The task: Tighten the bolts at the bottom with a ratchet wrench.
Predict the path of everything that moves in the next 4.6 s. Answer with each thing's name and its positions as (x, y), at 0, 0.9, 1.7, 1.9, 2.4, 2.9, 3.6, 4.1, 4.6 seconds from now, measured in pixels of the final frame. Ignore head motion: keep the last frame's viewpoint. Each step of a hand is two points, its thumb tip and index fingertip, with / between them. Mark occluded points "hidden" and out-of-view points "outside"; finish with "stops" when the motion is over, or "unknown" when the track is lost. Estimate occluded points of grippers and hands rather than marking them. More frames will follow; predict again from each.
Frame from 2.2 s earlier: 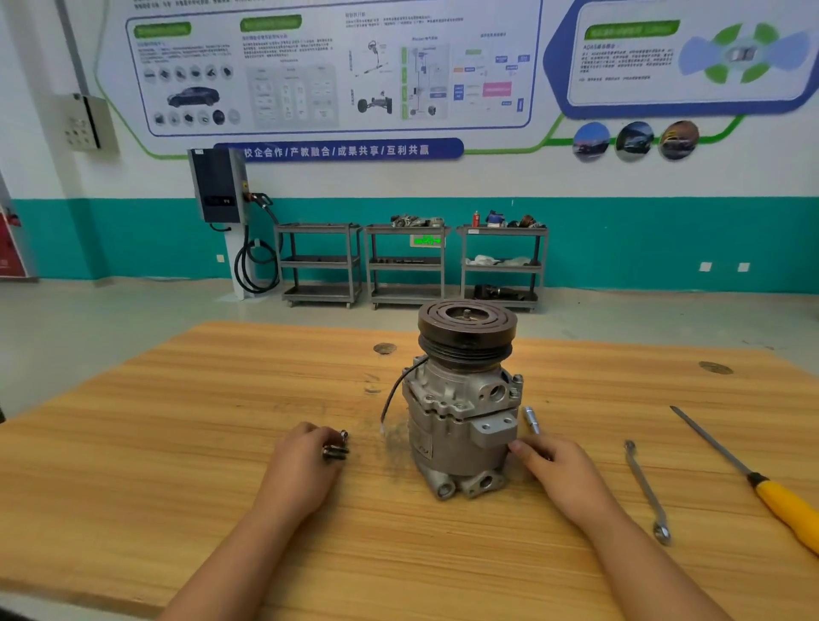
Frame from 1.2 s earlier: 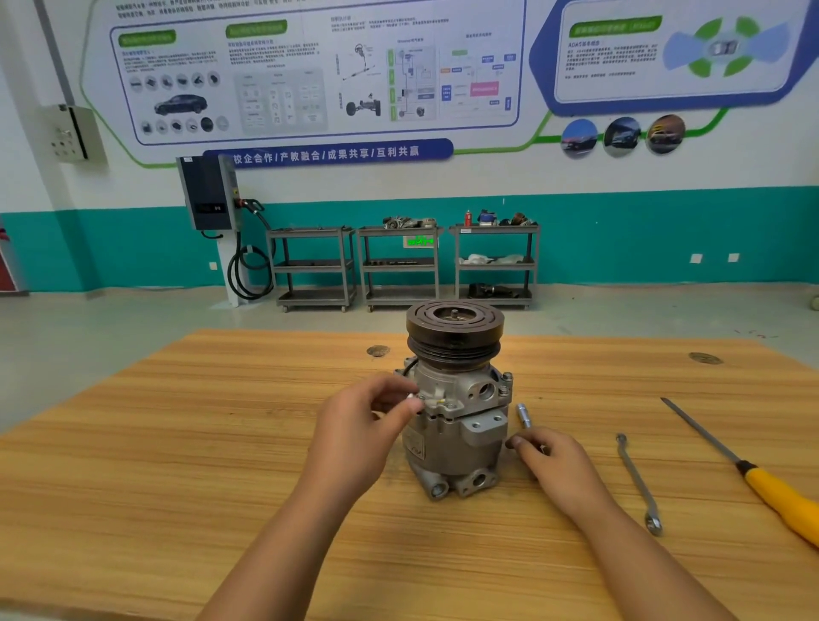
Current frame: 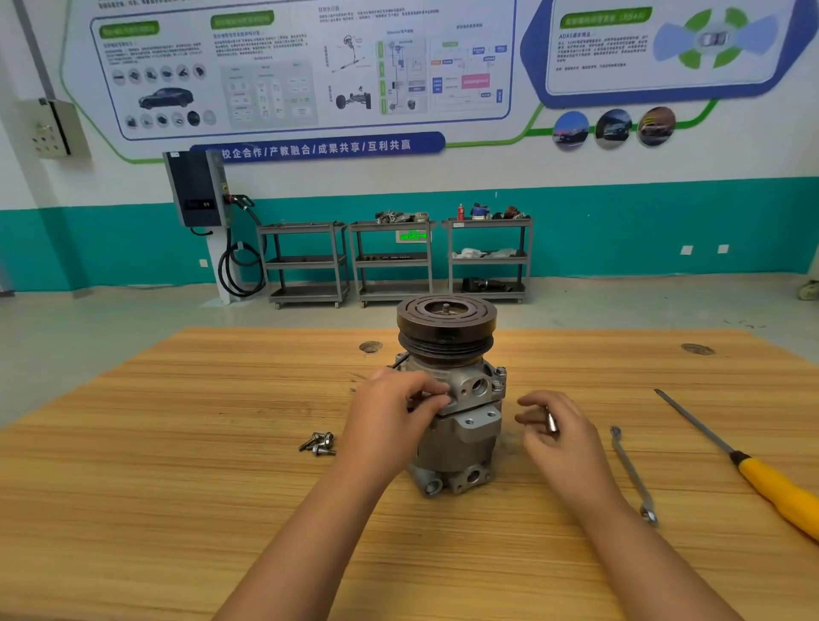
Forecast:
L-shaped socket wrench: (550, 421) (446, 327) stops
left hand: (446, 394)/(452, 385) (456, 398)/(449, 381) (459, 374)/(451, 376) (458, 371)/(452, 376) (453, 371)/(445, 381) (454, 371)/(448, 377) (454, 373)/(450, 381) (450, 378)/(446, 382) (447, 377)/(449, 377)
right hand: (525, 427)/(511, 401) (441, 272)/(423, 273) (412, 281)/(433, 280) (422, 282)/(422, 301) (427, 313)/(440, 302) (426, 309)/(434, 311) (426, 315)/(437, 308) (438, 310)/(426, 302) (439, 309)/(418, 302)

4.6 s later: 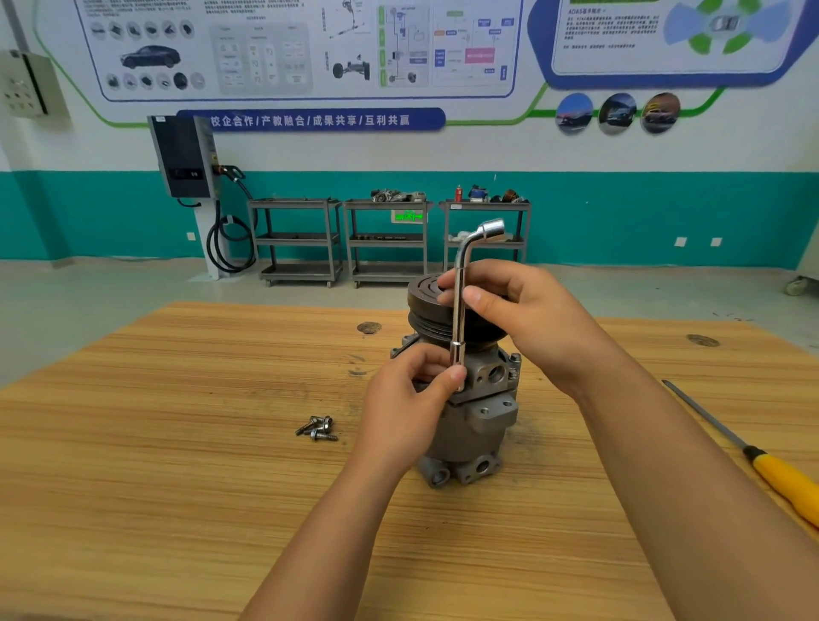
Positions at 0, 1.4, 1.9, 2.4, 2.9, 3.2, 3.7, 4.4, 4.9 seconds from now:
left hand: (462, 363)/(465, 363) (478, 366)/(465, 367) (470, 361)/(464, 363) (465, 361)/(471, 364) (456, 363)/(467, 367) (469, 364)/(464, 366) (445, 362)/(466, 363) (472, 363)/(473, 366) (440, 361)/(469, 355)
right hand: (458, 288)/(437, 280) (441, 296)/(462, 292) (444, 290)/(457, 287) (446, 295)/(448, 283) (455, 282)/(439, 280) (438, 291)/(455, 289) (459, 285)/(448, 284) (463, 235)/(472, 227) (448, 231)/(451, 225)

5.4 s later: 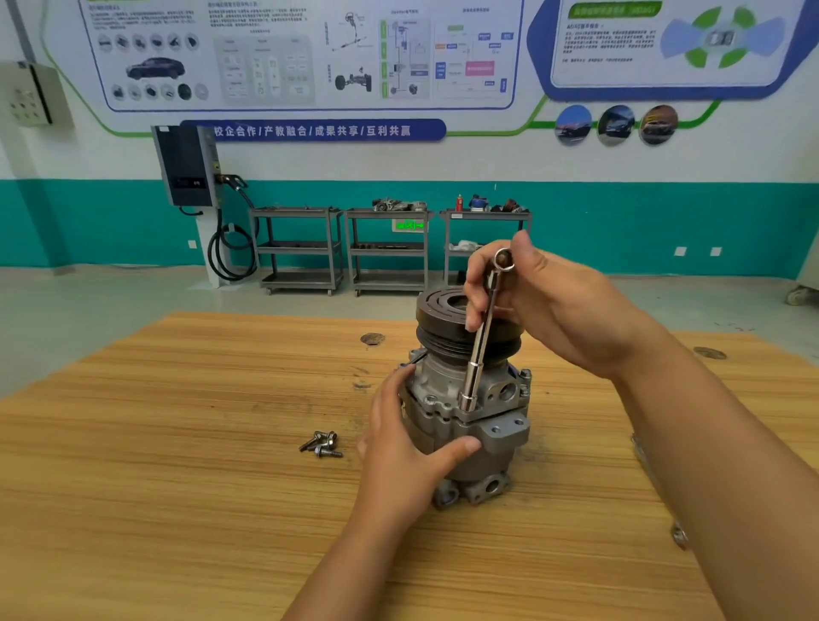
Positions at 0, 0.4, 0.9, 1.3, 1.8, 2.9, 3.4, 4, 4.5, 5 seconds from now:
L-shaped socket wrench: (482, 333) (471, 335) (484, 302) (583, 399) (543, 461) (545, 459) (550, 464) stops
offset double ring wrench: (657, 487) (657, 487) (657, 487) (657, 487) (657, 487) (657, 487) (657, 487) (623, 476) (608, 437) (606, 367)
short steel bolt: (329, 453) (329, 453) (329, 453) (329, 453) hidden (451, 403) (466, 397) (517, 386) stops
left hand: (488, 439)/(426, 359) (482, 442)/(426, 367) (484, 442)/(426, 370) (511, 438)/(420, 384) (361, 430)/(367, 435) (459, 403)/(463, 392) (473, 397)/(479, 380) (474, 435)/(410, 336) (457, 436)/(411, 339) (504, 431)/(422, 353)
right hand: (506, 235)/(465, 284) (416, 237)/(449, 293) (499, 145)/(498, 220) (608, 330)/(587, 374) (521, 500)/(534, 493) (529, 497)/(529, 494) (549, 497)/(550, 493) (636, 481)/(628, 478) (593, 433)/(580, 439) (600, 357)/(582, 359)

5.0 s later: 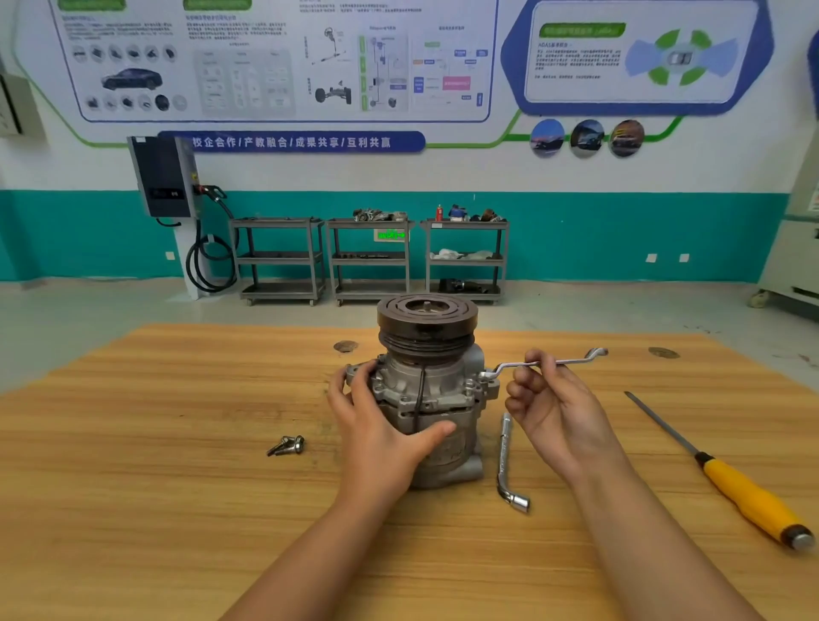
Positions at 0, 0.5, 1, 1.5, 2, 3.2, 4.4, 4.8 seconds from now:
offset double ring wrench: (544, 362) (530, 362) (531, 364) (526, 402) (556, 373) (424, 434) (509, 413) (501, 425)
left hand: (456, 426)/(381, 355) (447, 434)/(342, 343) (432, 438)/(350, 357) (428, 435)/(379, 376) (428, 436)/(383, 378) (431, 435)/(391, 381) stops
right hand: (541, 354)/(526, 356) (522, 356)/(503, 360) (528, 354)/(507, 364) (504, 375)/(481, 376) (536, 352)/(513, 349) (442, 399)/(435, 376) (471, 382)/(464, 380) (459, 382)/(446, 372)

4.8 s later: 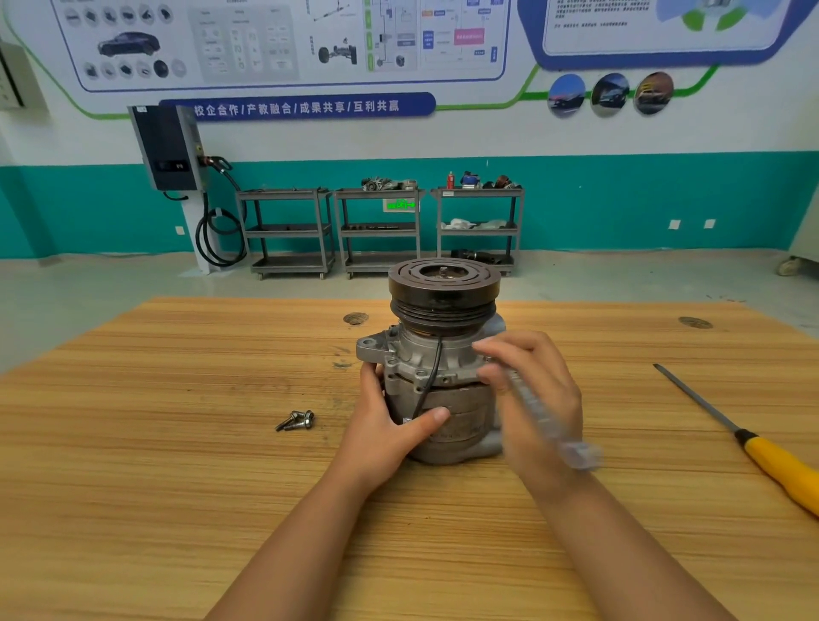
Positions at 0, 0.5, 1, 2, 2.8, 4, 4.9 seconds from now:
offset double ring wrench: (534, 405) (574, 339) (568, 337) (538, 311) (558, 341) (581, 301) (569, 343)
right hand: (481, 356)/(467, 345) (523, 332)/(530, 332) (521, 334)/(521, 335) (533, 290)/(543, 276) (577, 314)/(574, 313) (657, 272)/(579, 275) (656, 327)/(578, 342)

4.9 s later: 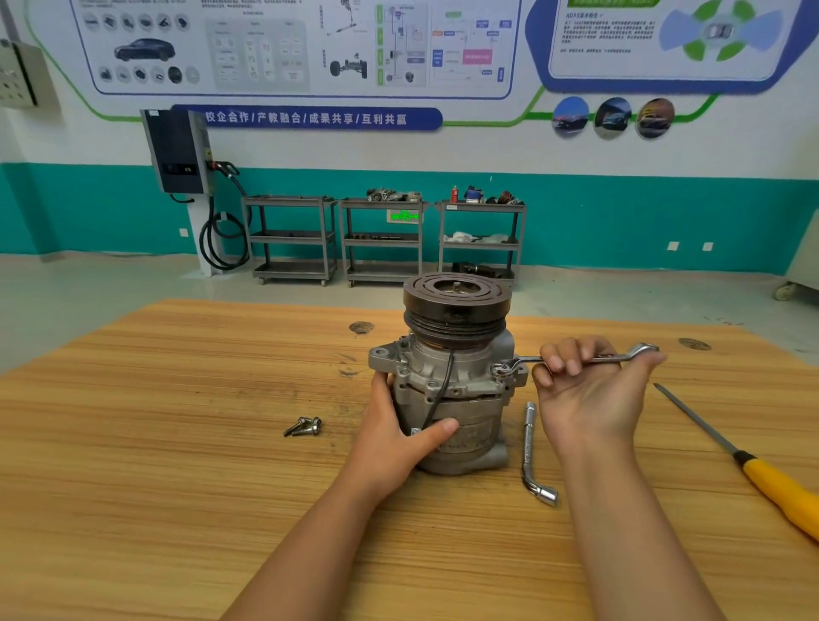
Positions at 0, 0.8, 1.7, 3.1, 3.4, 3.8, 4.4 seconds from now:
offset double ring wrench: (576, 361) (449, 400) (568, 358) (558, 337) (564, 361) (588, 385) (588, 326)
left hand: (454, 418)/(407, 361) (449, 423)/(421, 383) (456, 419)/(407, 360) stops
right hand: (660, 349)/(586, 360) (412, 392)/(416, 391) (648, 340)/(591, 363) (624, 292)/(578, 329) (645, 344)/(589, 361) (695, 405)/(589, 392) (685, 296)/(601, 329)

